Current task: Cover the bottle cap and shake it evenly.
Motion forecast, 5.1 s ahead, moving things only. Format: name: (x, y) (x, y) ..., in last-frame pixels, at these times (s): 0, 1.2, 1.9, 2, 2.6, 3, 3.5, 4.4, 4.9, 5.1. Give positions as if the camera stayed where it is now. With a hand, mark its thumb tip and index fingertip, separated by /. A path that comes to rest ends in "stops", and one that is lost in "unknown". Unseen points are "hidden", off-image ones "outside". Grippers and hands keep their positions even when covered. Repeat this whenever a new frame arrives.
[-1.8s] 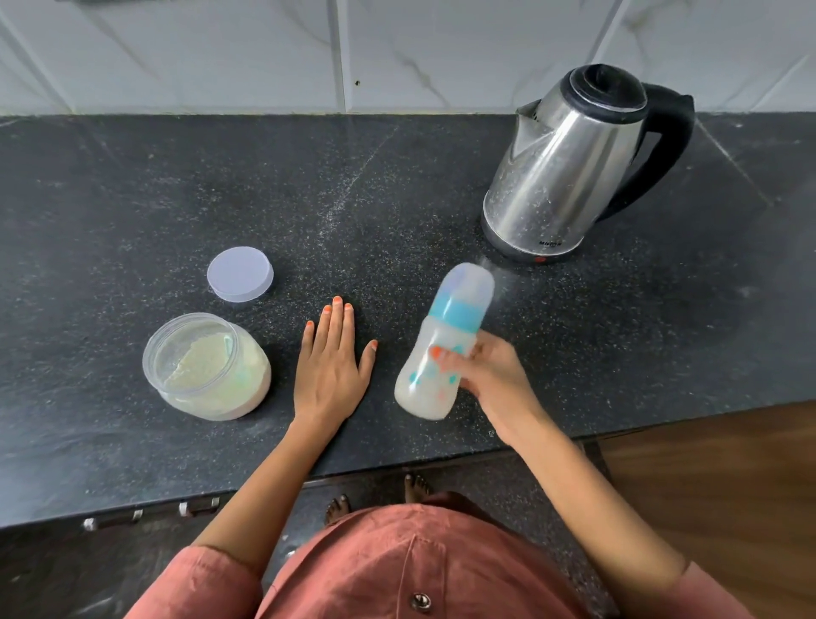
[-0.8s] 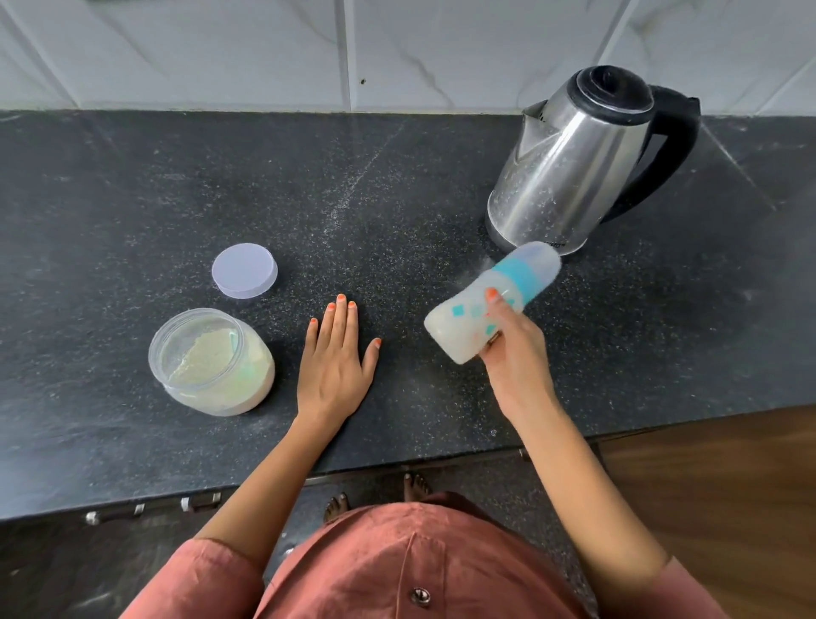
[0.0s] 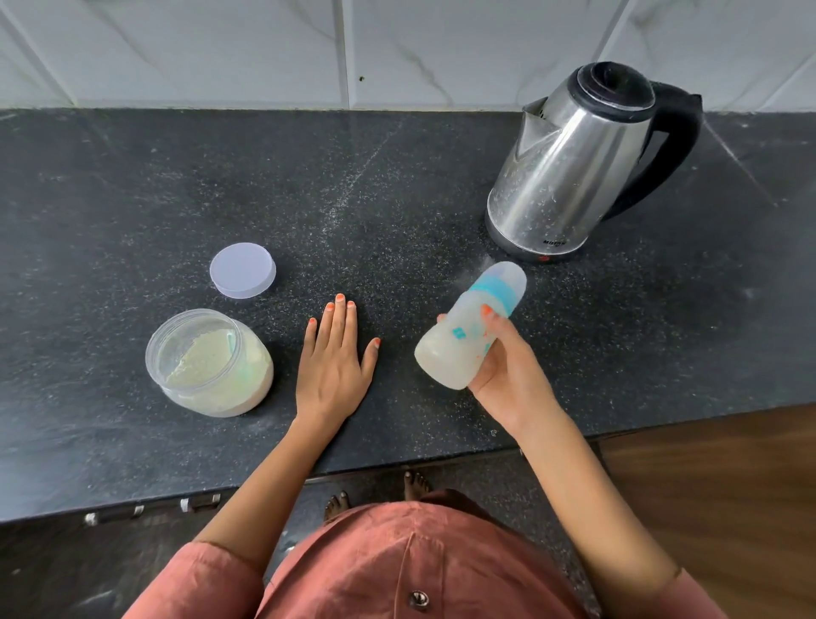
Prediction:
baby bottle with blue collar: (472, 325) (451, 343) (456, 337) (492, 303) (445, 348) (447, 343) (496, 301) (456, 330) (477, 313) (460, 327)
right hand: (482, 307)/(460, 300) (440, 375)/(442, 339) (441, 356)/(447, 332) (477, 311)/(479, 291) (430, 367)/(436, 341) (432, 361)/(438, 335) (482, 303)/(483, 289) (444, 336)/(445, 318) (465, 315)/(464, 299) (447, 332)/(448, 317)

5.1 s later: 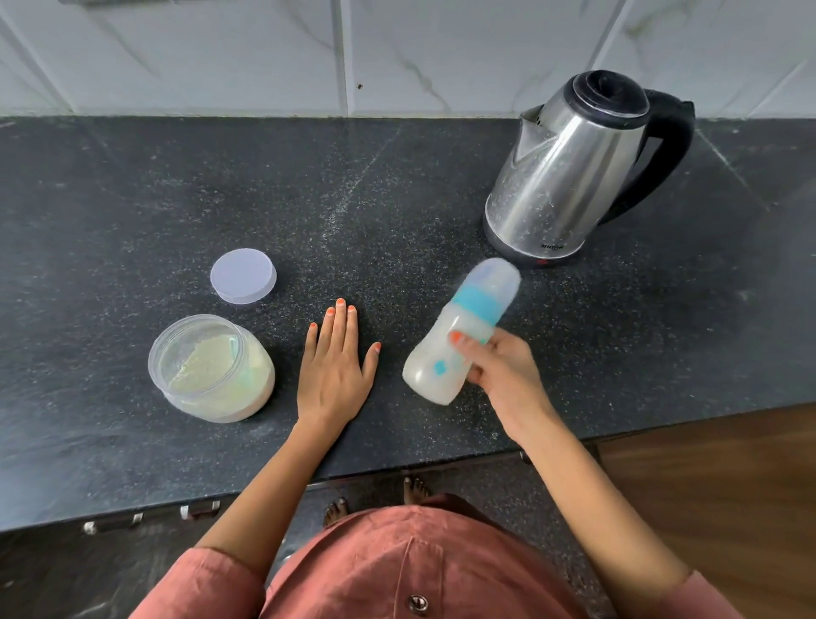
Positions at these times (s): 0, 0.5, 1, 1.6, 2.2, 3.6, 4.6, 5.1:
baby bottle with blue collar: (462, 331) (455, 338) (508, 299) (455, 336) (490, 305) (503, 300) (450, 351) (488, 319)
right hand: (449, 336)/(450, 321) (439, 348)/(444, 329) (497, 294)/(496, 282) (437, 362)/(443, 329) (477, 304)/(480, 289) (497, 295)/(495, 281) (436, 366)/(439, 345) (479, 315)/(479, 302)

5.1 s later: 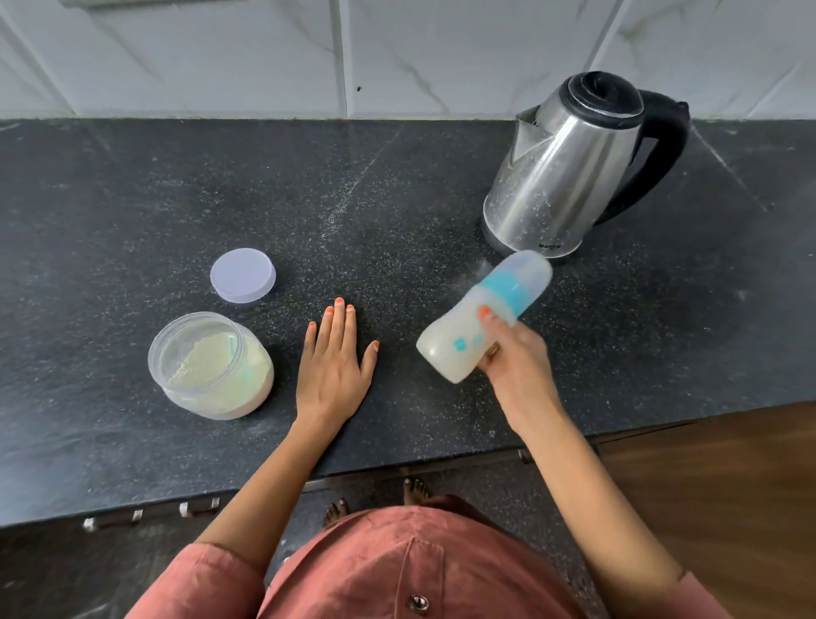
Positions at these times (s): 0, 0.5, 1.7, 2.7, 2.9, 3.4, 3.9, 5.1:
baby bottle with blue collar: (485, 316) (488, 307) (447, 342) (488, 307) (465, 325) (517, 293) (465, 323) (440, 353)
right hand: (476, 313)/(476, 299) (477, 305)/(478, 290) (431, 356)/(433, 334) (472, 304)/(475, 288) (452, 333)/(452, 311) (506, 284)/(507, 271) (453, 326)/(453, 309) (430, 362)/(428, 346)

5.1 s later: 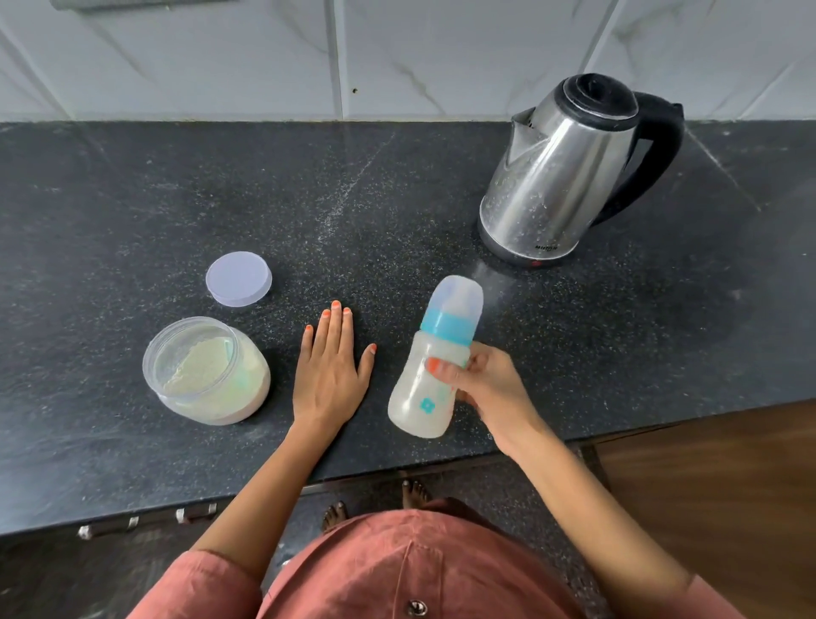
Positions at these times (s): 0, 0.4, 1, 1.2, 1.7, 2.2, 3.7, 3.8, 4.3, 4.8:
baby bottle with blue collar: (437, 356) (446, 348) (480, 316) (478, 320) (492, 308) (445, 349) (451, 349) (481, 318) (460, 310) (418, 225)
right hand: (427, 365)/(425, 349) (439, 355)/(436, 338) (471, 310)/(467, 299) (474, 318)/(466, 303) (480, 304)/(480, 290) (442, 360)/(436, 340) (437, 361)/(437, 344) (473, 309)/(471, 298) (438, 323)/(451, 302) (390, 235)/(426, 217)

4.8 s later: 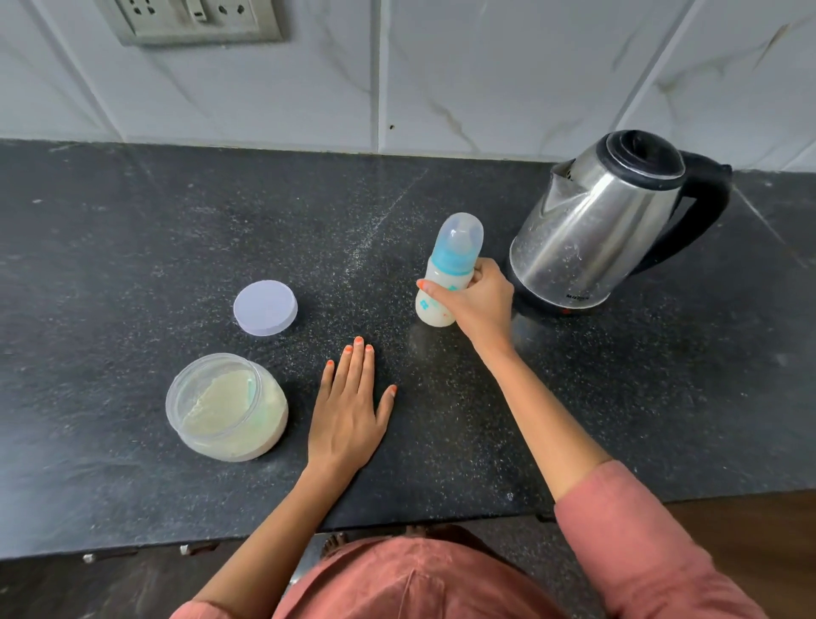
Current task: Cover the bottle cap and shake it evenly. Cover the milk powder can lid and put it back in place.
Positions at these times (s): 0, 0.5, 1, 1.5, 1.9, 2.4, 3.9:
baby bottle with blue collar: (449, 271) (410, 244) (399, 243) stops
round lavender lid: (265, 306) (265, 306) (265, 306) (265, 306) (265, 306) (262, 306) (209, 399)
clear milk powder jar: (227, 407) (227, 407) (227, 407) (227, 407) (227, 407) (227, 407) (200, 422)
left hand: (390, 378)/(363, 354) (389, 376)/(363, 356) (389, 375)/(363, 356) (393, 378)/(367, 340) (339, 347)/(331, 305) (186, 436)/(189, 337) (214, 462)/(210, 368)
right hand: (419, 279)/(456, 261) (382, 254)/(423, 238) (374, 263)/(411, 235) (423, 309)/(423, 297) (348, 312)/(344, 304) (245, 332)/(257, 276) (178, 438)/(180, 353)

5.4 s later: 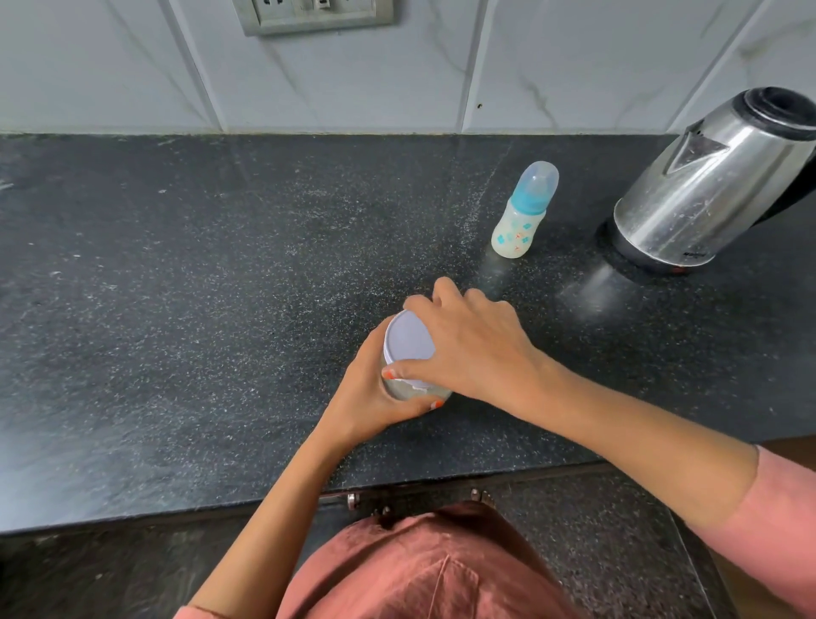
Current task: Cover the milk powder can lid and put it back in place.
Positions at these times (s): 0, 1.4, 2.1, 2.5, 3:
round lavender lid: (420, 343) (424, 342) (425, 289) (397, 202) (395, 194)
clear milk powder jar: (417, 364) (419, 361) (422, 308) (396, 229) (394, 221)
left hand: (443, 402)/(418, 320) (450, 401)/(415, 317) (429, 354)/(402, 277) (396, 262)/(377, 211) (400, 250)/(367, 205)
right hand: (382, 367)/(405, 299) (407, 387)/(395, 296) (429, 357)/(433, 280) (408, 258)/(408, 206) (409, 251)/(409, 203)

